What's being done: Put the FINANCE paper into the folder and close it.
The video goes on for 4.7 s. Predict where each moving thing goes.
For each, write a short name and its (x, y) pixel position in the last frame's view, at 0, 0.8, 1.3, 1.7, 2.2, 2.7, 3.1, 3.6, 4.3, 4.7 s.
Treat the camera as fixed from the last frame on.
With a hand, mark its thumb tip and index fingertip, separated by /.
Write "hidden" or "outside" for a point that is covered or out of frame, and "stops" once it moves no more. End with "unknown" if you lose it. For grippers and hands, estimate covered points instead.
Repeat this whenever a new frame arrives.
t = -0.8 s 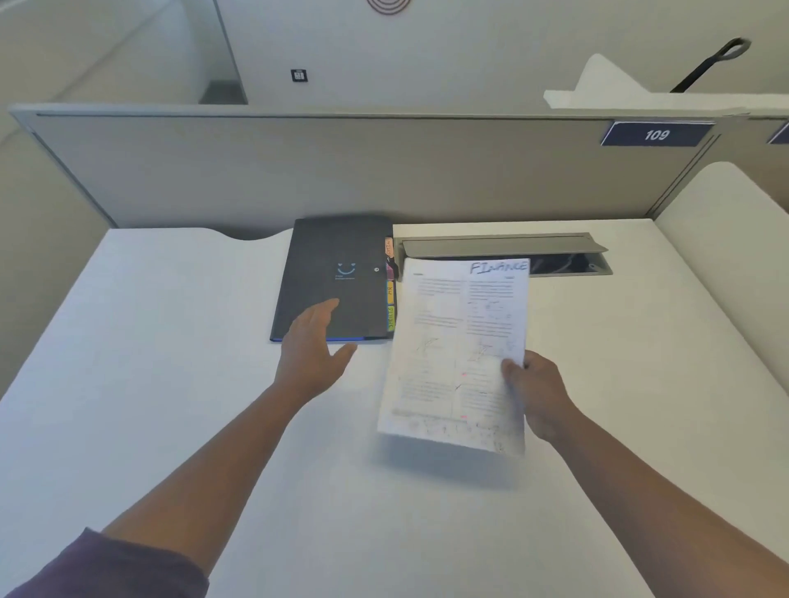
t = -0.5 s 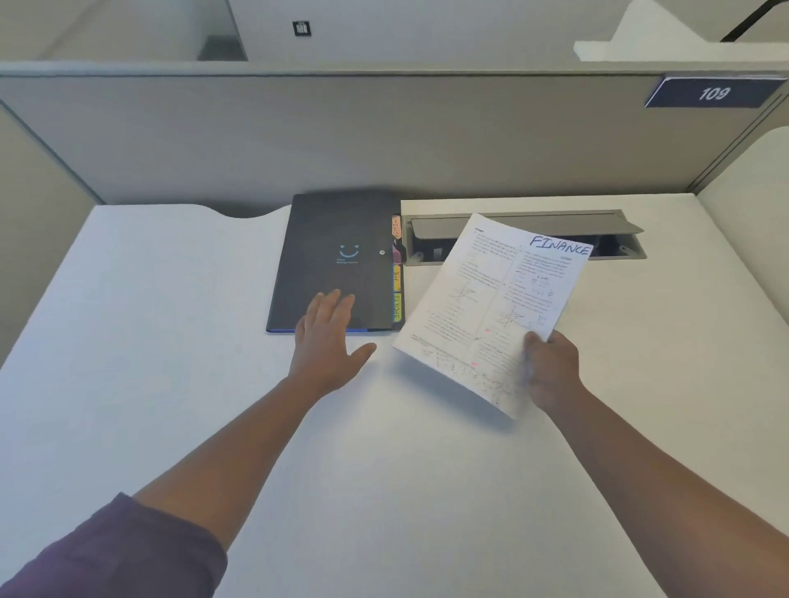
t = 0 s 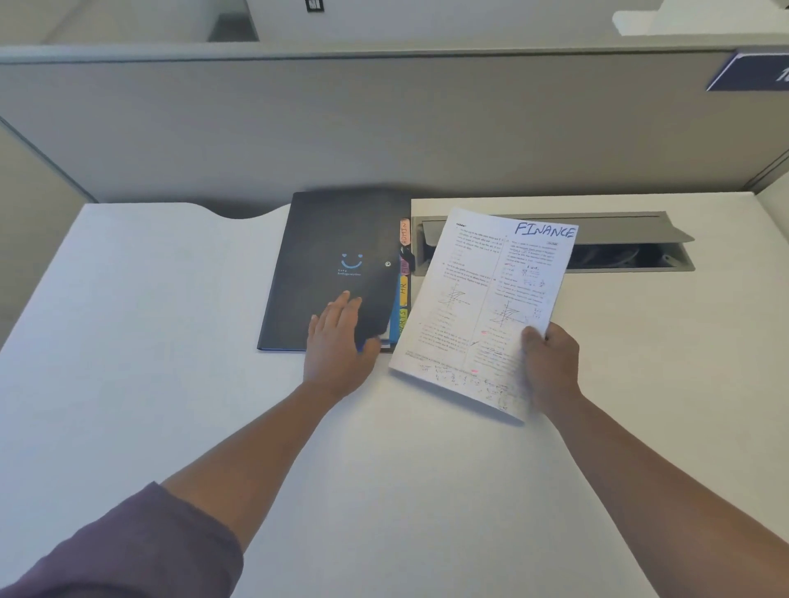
white paper labeled FINANCE: (487, 308) (499, 307) (487, 258) (462, 258) (439, 262) (425, 258) (416, 259) (412, 266) hidden hidden
black smiley folder with colored tabs: (340, 269) (327, 265) (324, 263) (319, 264) (321, 267) (315, 264) stops
left hand: (370, 340)/(358, 303) (319, 313)/(333, 342) (320, 313)/(334, 341) (323, 314)/(341, 342) (327, 313)/(340, 326) (330, 312)/(333, 295) (344, 311)/(344, 282) (347, 312)/(345, 283) stops
right hand: (532, 335)/(524, 340) (536, 332)/(525, 329) (531, 276)/(517, 273) (508, 271)/(493, 272) (485, 267)/(468, 266) (466, 257)/(453, 261) (430, 254)/(419, 254) (426, 270)/(422, 275) (399, 267)/(395, 266) (396, 274)/(390, 274)

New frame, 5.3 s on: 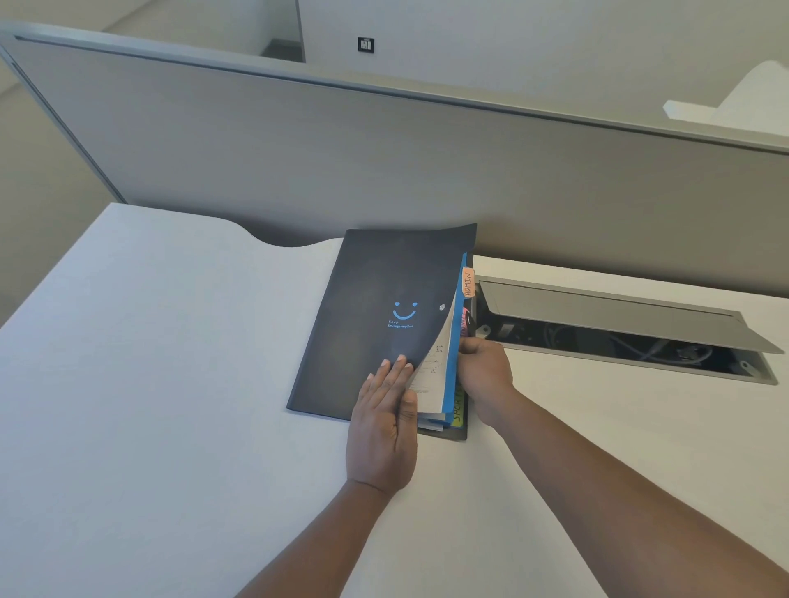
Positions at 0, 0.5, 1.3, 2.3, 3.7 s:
black smiley folder with colored tabs: (383, 325) (388, 330) (393, 335) (502, 532) (552, 524)
left hand: (407, 388)/(413, 357) (442, 415)/(419, 378) (325, 391)/(316, 365) outside outside/(451, 558)
right hand: (447, 342)/(442, 343) (475, 343)/(500, 329) (442, 402)/(452, 383) outside (604, 581)/(607, 515)

